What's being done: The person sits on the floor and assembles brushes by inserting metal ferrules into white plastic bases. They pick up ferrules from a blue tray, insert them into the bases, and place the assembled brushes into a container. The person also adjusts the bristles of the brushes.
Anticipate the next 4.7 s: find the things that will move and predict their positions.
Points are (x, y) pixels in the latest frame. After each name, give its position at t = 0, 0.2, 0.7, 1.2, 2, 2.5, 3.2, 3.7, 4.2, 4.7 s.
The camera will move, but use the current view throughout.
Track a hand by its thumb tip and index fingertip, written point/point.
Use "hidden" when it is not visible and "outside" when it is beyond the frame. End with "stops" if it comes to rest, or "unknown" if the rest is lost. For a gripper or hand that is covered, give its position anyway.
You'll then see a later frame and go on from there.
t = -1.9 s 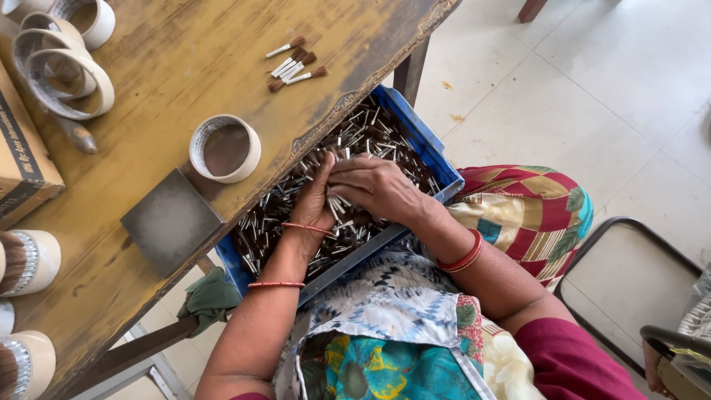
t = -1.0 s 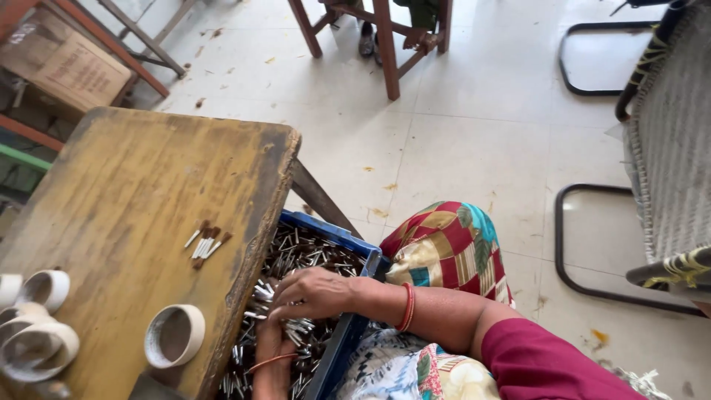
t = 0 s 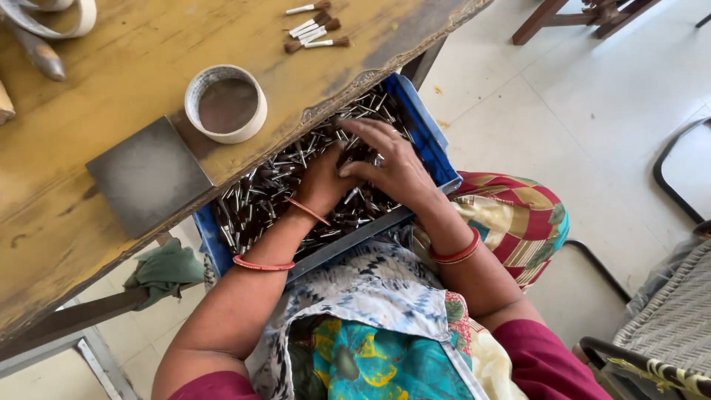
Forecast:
bundle of small brushes: (345, 159) (341, 161) (328, 163) (340, 155) (341, 166) (336, 163) (341, 166) (329, 170) (339, 165) (338, 156)
left hand: (358, 171)/(351, 148) (354, 167)/(351, 153) (326, 133)/(333, 136) (333, 132)/(353, 132) (342, 147)/(349, 138) (353, 168)/(353, 143) (362, 163)/(360, 142) (328, 140)/(333, 138) (325, 130)/(349, 137) (356, 169)/(351, 139)
right hand: (346, 163)/(342, 133) (355, 161)/(345, 152) (356, 183)/(323, 175) (342, 180)/(339, 158) (355, 162)/(348, 148) (336, 190)/(328, 142) (363, 152)/(352, 144) (342, 193)/(325, 153) (349, 173)/(342, 155) (336, 187)/(334, 124)

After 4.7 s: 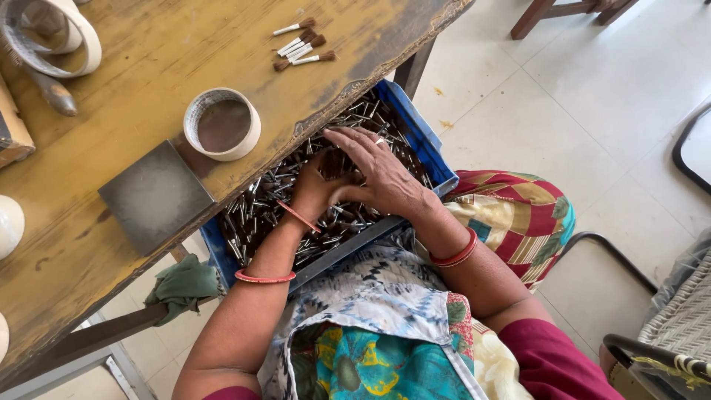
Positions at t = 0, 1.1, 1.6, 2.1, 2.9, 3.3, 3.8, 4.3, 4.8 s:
bundle of small brushes: (334, 166) (338, 165) (344, 165) (325, 158) (329, 170) (343, 171) (340, 165) (345, 183) (354, 172)
left hand: (353, 177)/(348, 148) (344, 152)/(345, 144) (362, 174)/(364, 149) (338, 149)/(337, 140) (327, 148)/(336, 142) (343, 153)/(350, 148) (362, 175)/(363, 147) (362, 184)/(361, 149) (371, 178)/(358, 130)
right hand: (333, 196)/(326, 135) (363, 145)/(360, 128) (343, 198)/(335, 127) (352, 168)/(347, 154) (347, 196)/(329, 187) (356, 158)/(357, 151) (351, 195)/(338, 135) (348, 206)/(328, 144) (357, 162)/(353, 148)

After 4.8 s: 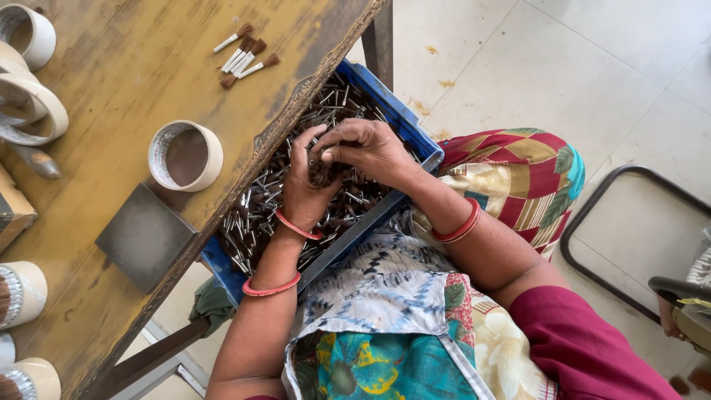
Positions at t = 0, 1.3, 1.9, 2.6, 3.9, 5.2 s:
bundle of small brushes: (323, 169) (295, 166) (297, 160) (299, 162) (326, 173) (321, 168)
left hand: (346, 170)/(318, 126) (323, 164)/(318, 143) (327, 162)/(312, 145) (307, 156)/(305, 141) (349, 181)/(310, 123) (343, 174)/(309, 124)
right hand: (323, 159)/(316, 146) (319, 196)/(288, 154) (321, 172)/(307, 156) (319, 170)/(316, 158) (315, 160)/(312, 150) (321, 161)/(316, 150)

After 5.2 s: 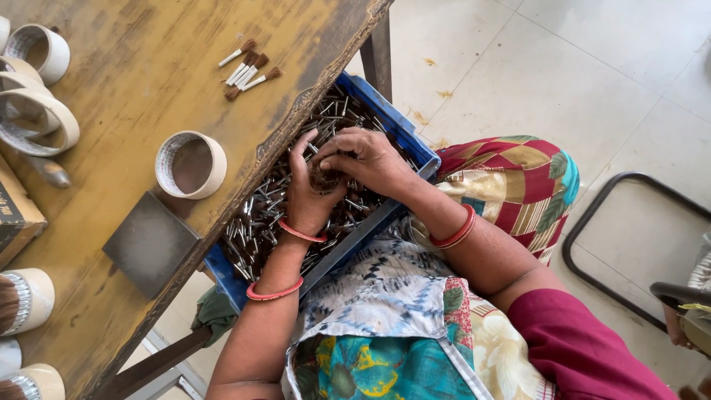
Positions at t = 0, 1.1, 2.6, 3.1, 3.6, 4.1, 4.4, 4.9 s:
bundle of small brushes: (324, 174) (322, 172) (311, 179) (312, 174) (307, 173) (309, 175) (310, 181) (316, 168)
left hand: (346, 180)/(313, 132) (347, 175)/(327, 146) (339, 181)/(333, 155) (332, 174)/(319, 154) (329, 173)/(325, 159) (328, 173)/(325, 148) (343, 189)/(341, 160) (336, 173)/(320, 158)
right hand: (324, 168)/(319, 157) (330, 174)/(316, 158) (323, 208)/(294, 168) (316, 192)/(308, 179) (319, 198)/(309, 188) (317, 205)/(300, 165) (326, 213)/(288, 170) (342, 180)/(315, 137)

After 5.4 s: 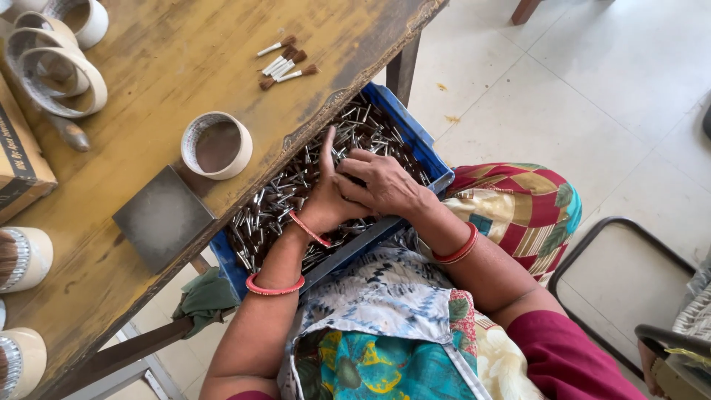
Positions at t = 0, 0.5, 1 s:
bundle of small brushes: (349, 180) (387, 163) (376, 171)
left hand: (377, 206)/(331, 128) (255, 178)/(225, 172) (350, 193)/(346, 177)
right hand: (337, 187)/(344, 174) (382, 122)/(374, 140) (368, 134)/(361, 153)

